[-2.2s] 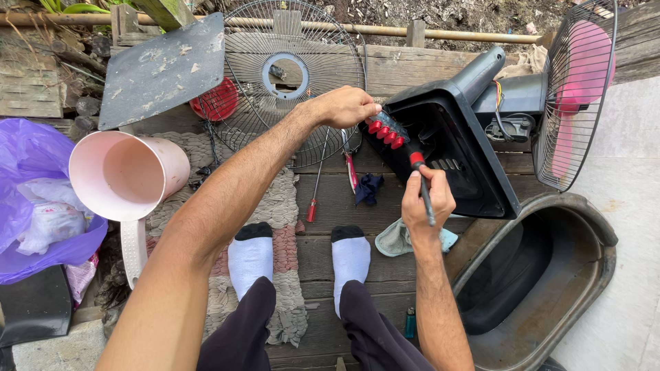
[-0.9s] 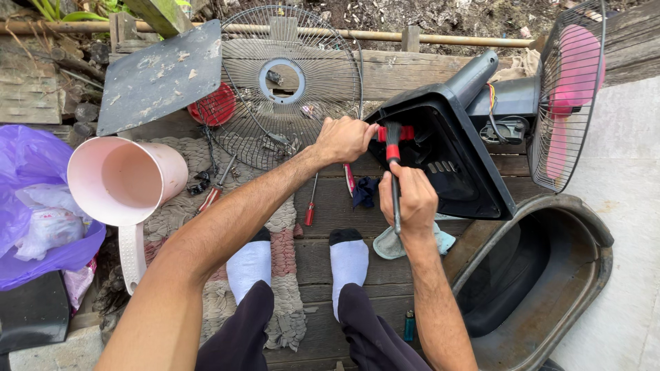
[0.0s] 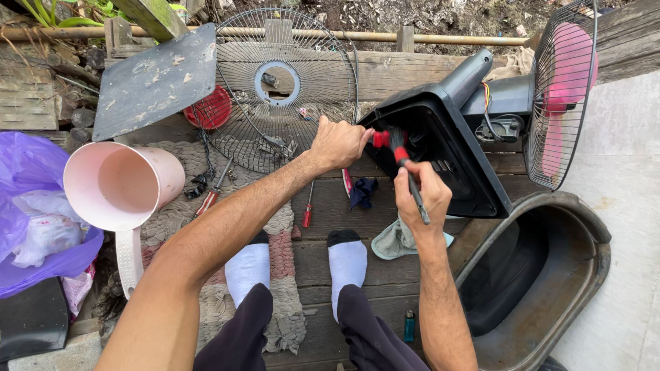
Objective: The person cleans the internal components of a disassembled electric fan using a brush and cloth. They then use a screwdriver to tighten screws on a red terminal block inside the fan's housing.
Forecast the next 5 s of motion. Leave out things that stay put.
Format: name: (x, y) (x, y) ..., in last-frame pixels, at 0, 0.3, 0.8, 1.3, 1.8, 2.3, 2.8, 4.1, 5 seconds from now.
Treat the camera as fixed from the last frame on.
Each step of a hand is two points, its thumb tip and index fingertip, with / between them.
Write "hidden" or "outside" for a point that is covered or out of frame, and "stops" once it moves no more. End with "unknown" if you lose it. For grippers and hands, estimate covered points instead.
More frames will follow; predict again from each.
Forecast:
switch block with red buttons: (386, 139) (388, 140) (381, 145) (386, 153) (391, 160) (395, 158) (401, 160) (402, 166) (403, 166)
black brush with red collar: (407, 173) (402, 184) (388, 207) (386, 216) (384, 224) stops
dark blue cloth: (362, 192) (362, 192) (362, 192) (368, 195) (401, 174) (397, 168) (402, 167) (409, 184) (408, 194)
left hand: (372, 132)/(357, 144) (371, 133)/(357, 142) (366, 138)/(349, 139) (362, 154)/(364, 135) (384, 164)/(400, 144) (384, 159)/(399, 147) (396, 156)/(401, 144) (401, 159)/(398, 147) (401, 158)/(396, 146)
right hand: (402, 168)/(408, 166) (395, 179)/(402, 181) (390, 226)/(381, 216) (367, 202)/(374, 185) (400, 179)/(405, 165) (393, 168)/(393, 160) (394, 174)/(402, 161) (408, 169)/(406, 166) (403, 176)/(399, 173)

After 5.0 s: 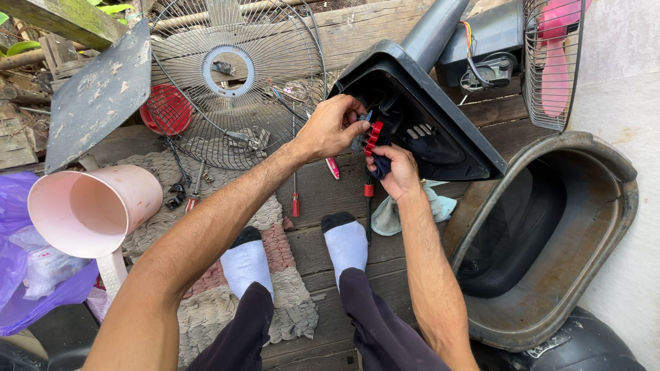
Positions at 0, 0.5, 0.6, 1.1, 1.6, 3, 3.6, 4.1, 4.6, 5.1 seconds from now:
dark blue cloth: (381, 165) (385, 145) (387, 143) (393, 138) (391, 129) (377, 142) (382, 132) (363, 132) (369, 125) (374, 138)
left hand: (366, 127)/(359, 114) (356, 111)/(357, 111) (354, 112)/(356, 114) (356, 113)/(355, 115) (357, 118)/(353, 115) (356, 125)/(356, 114) (352, 118)/(354, 108) (358, 129)/(358, 119) (355, 129)/(355, 119) (351, 126)/(352, 116)
right hand: (378, 146)/(373, 143) (378, 146)/(379, 139) (381, 146)/(382, 139) (388, 147)/(399, 136) (388, 122)/(393, 127) (374, 135)/(380, 120) (381, 132)/(385, 116) (363, 146)/(363, 131) (370, 140)/(369, 131) (379, 130)/(374, 125)

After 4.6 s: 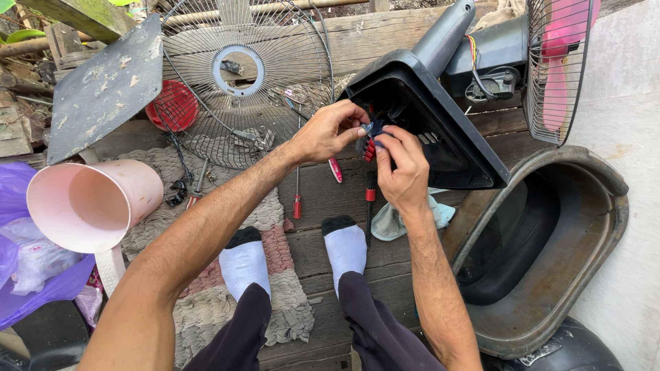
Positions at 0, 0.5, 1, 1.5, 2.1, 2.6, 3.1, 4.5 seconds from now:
switch block with red buttons: (369, 142) (370, 139) (368, 132) (366, 120) (368, 134) stops
black brush with red collar: (370, 203) (370, 203) (370, 203) (370, 203) hidden hidden hidden (401, 182)
dark blue cloth: (379, 130) (382, 144) (386, 155) (376, 136) (383, 129) (377, 134) (387, 152) (352, 184)
left hand: (363, 134)/(363, 123) (359, 130)/(360, 120) (353, 122)/(358, 120) (352, 114)/(358, 118) (352, 117)/(360, 119) (352, 120)/(360, 120) stops
right hand: (380, 145)/(380, 136) (388, 136)/(382, 130) (399, 147)/(394, 143) (376, 152)/(378, 139) (391, 139)/(393, 124) (382, 134)/(382, 126) (381, 147)/(384, 139) (391, 182)/(401, 163)

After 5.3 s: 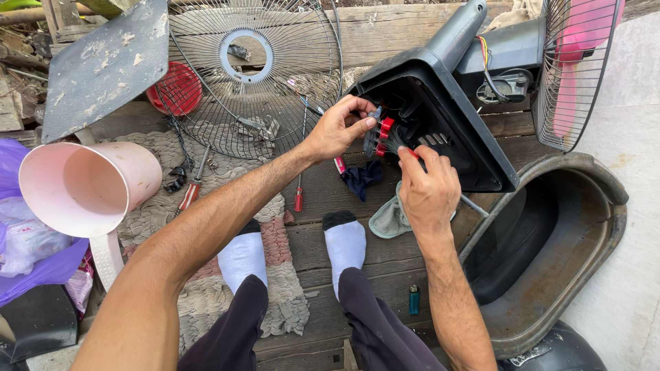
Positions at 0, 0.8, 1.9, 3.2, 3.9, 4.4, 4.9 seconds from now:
switch block with red buttons: (379, 135) (378, 136) (377, 141) (379, 142) (388, 132) (393, 139) (385, 144)
black brush with red collar: (428, 171) (433, 175) (429, 173) (349, 202) stops
pale green cloth: (394, 216) (394, 216) (394, 216) (405, 223) (388, 162) (395, 161) (401, 163)
left hand: (373, 122)/(374, 113) (372, 121)/(372, 114) (373, 129)/(372, 119) (373, 133)/(376, 118) (387, 142)/(390, 125) (384, 138)/(390, 122) (383, 135)/(387, 121)
right hand: (401, 161)/(403, 149) (410, 162)/(414, 149) (407, 156)/(409, 145) (417, 226)/(428, 222) (410, 122)/(409, 133) (426, 130)/(421, 126) (398, 152)/(410, 129)

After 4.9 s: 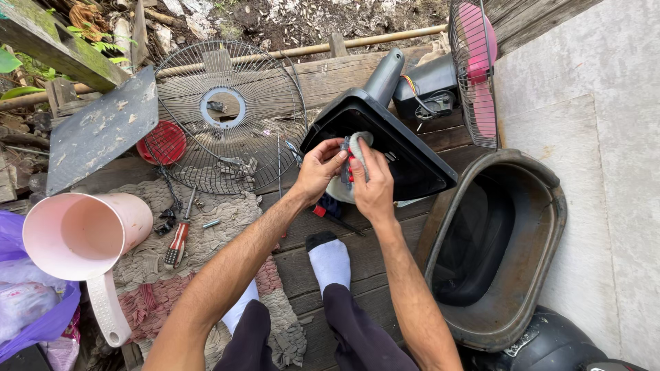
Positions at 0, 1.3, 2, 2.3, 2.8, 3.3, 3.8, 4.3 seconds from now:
switch block with red buttons: (348, 161) (341, 159) (347, 166) (343, 169) (343, 170) (344, 170) (343, 174) (344, 179)
pale green cloth: (356, 165) (341, 196) (374, 166) (356, 138) (373, 176) (362, 183) (352, 173) (359, 189)
left hand: (344, 152)/(346, 142) (331, 150)/(334, 143) (338, 159)/(337, 148) (338, 165)/(335, 153) (339, 176)/(341, 163) (339, 176)/(341, 165) (336, 176)/(339, 164) (335, 183)/(339, 172)
right hand: (354, 159)/(360, 142) (349, 193)/(352, 177) (368, 168)/(385, 158) (362, 142)/(359, 130) (383, 182)/(381, 169) (370, 184)/(372, 169) (361, 176)/(359, 159) (362, 195)/(360, 187)

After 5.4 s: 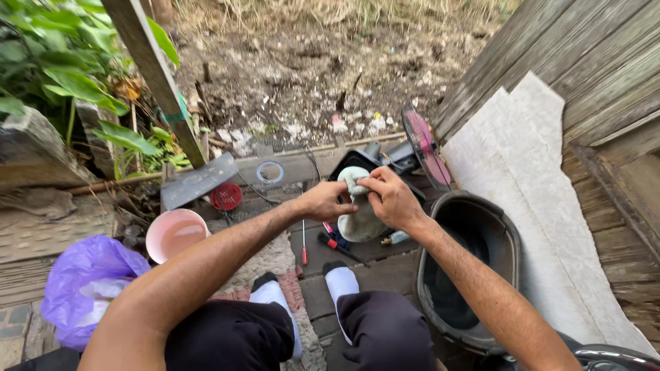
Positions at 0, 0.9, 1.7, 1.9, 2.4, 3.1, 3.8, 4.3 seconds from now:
pale green cloth: (357, 204) (350, 215) (360, 220) (372, 224) (393, 223) (402, 213) (393, 208) (357, 202)
left hand: (354, 210)/(349, 198) (347, 221)/(335, 213) (356, 225)/(345, 216) (363, 228)/(349, 216) (395, 233)/(388, 224) (401, 210)/(395, 201) (406, 217)/(404, 208) (369, 222)/(360, 207)
right hand: (371, 193)/(360, 182) (355, 202)/(346, 197) (371, 214)/(362, 207) (379, 219)/(374, 214) (403, 221)/(402, 210) (428, 222)/(435, 220) (426, 199)/(429, 186) (424, 198)/(427, 185)

